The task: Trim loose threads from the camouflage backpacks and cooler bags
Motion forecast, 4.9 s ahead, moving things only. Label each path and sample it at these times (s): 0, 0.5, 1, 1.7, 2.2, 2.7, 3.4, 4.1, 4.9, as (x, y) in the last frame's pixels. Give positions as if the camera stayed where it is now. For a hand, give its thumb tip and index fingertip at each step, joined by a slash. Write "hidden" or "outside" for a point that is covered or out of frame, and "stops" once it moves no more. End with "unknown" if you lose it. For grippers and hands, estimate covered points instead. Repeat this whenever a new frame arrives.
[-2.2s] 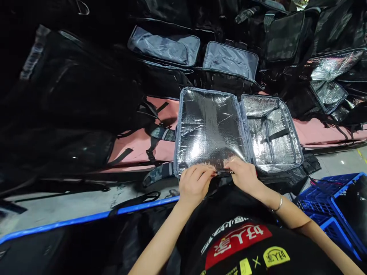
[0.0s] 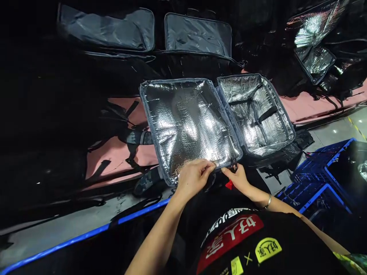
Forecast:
black thread snips with red ribbon: (234, 166) (228, 167) (227, 167) (229, 166) (226, 159) (217, 167) (214, 161) (226, 163) (240, 165)
left hand: (213, 167)/(215, 170) (212, 167)/(213, 171) (211, 167)/(213, 171) (207, 176)/(209, 171) (204, 175)/(207, 174) (204, 176)/(208, 178) (204, 177)/(205, 172) (207, 185)/(211, 183) (222, 173)/(223, 174)
right hand: (222, 169)/(225, 173) (215, 171)/(216, 178) (216, 171)/(217, 178) (228, 165)/(223, 164) (220, 160)/(222, 161) (213, 167)/(215, 168) (213, 166)/(216, 169) unknown

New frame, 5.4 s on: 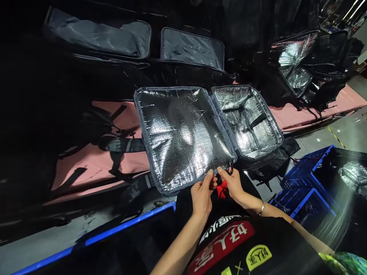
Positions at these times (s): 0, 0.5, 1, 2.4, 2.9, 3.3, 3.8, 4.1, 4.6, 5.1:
black thread snips with red ribbon: (230, 169) (229, 178) (225, 180) (229, 177) (225, 179) stops
right hand: (219, 169)/(222, 176) (231, 181)/(226, 178) (224, 184)/(223, 181) (231, 179)/(226, 179) (228, 177)/(226, 188) (227, 177)/(225, 186) (227, 178)/(224, 185) (226, 176)/(223, 185) (225, 175)/(224, 185) (225, 173)/(222, 183)

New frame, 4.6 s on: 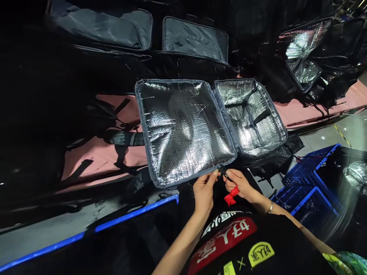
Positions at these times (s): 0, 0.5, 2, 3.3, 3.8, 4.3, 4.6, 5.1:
black thread snips with red ribbon: (226, 176) (225, 175) (229, 163) (213, 168) (216, 167) (220, 169) (221, 173) (220, 175)
left hand: (218, 173)/(217, 172) (218, 172)/(217, 171) (217, 172)/(216, 172) (213, 177)/(214, 175) (207, 179)/(210, 180) (214, 178)/(216, 178) (216, 178)/(217, 181) (217, 178)/(215, 182)
right hand: (227, 171)/(225, 181) (226, 169)/(224, 179) (225, 170)/(224, 166) (211, 173)/(215, 172) (212, 172)/(219, 174) (216, 174)/(220, 176) (219, 176)/(221, 179) (220, 178)/(220, 179)

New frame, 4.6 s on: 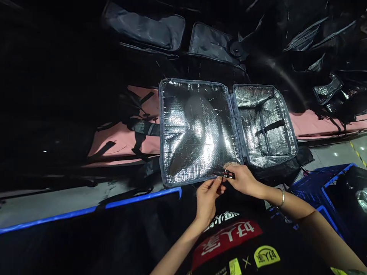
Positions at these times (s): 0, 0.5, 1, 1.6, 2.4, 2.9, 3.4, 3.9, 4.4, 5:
black thread snips with red ribbon: (227, 174) (227, 176) (231, 167) (229, 165) (229, 165) (220, 175) (224, 170) (222, 170) (224, 173) (221, 153)
left hand: (223, 178)/(223, 181) (223, 178)/(221, 182) (223, 180)/(221, 181) (223, 180)/(221, 181) (223, 180)/(221, 183) (212, 181)/(211, 183) (215, 182)/(214, 182) (214, 182)/(214, 182) (210, 181)/(211, 181) (203, 164)/(202, 161)
right hand: (226, 177)/(227, 180) (226, 179)/(226, 180) (228, 172)/(235, 177) (224, 170)/(234, 178) (224, 169)/(228, 175) (220, 179)/(219, 177) (218, 176)/(220, 181) (216, 177)/(222, 181) (223, 177)/(219, 170) (219, 161)/(222, 163)

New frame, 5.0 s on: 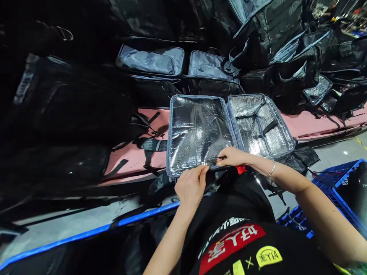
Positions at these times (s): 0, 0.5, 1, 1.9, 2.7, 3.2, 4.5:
black thread snips with red ribbon: (221, 158) (222, 164) (222, 164) (223, 166) (229, 182) (228, 180) (228, 170)
left hand: (206, 169)/(205, 167) (208, 175)/(207, 174) (217, 176)/(217, 173) (211, 191)/(213, 189) (208, 188)/(212, 190) (209, 189)/(213, 192) (204, 182)/(206, 178)
right hand: (220, 165)/(223, 167) (218, 169)/(223, 171) (221, 170)/(226, 171) (220, 170)/(224, 172) (223, 182)/(227, 189) (223, 181)/(226, 188) (225, 173)/(225, 172)

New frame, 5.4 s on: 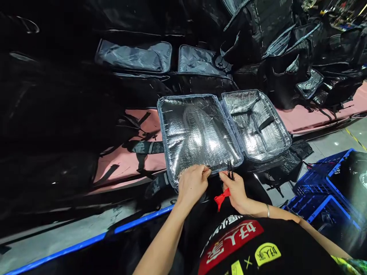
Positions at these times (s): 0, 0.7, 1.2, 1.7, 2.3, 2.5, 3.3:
black thread snips with red ribbon: (231, 171) (230, 171) (229, 173) (236, 174) (250, 165) (248, 163) (246, 154)
left hand: (207, 171)/(208, 175) (208, 171)/(208, 175) (208, 173)/(209, 175) (215, 177)/(218, 174) (171, 201)/(165, 196) unknown
right hand: (221, 174)/(222, 175) (220, 174)/(223, 178) (219, 176)/(222, 179) (228, 176)/(227, 176) (243, 168)/(245, 157) (244, 166)/(245, 155) (242, 155)/(246, 145)

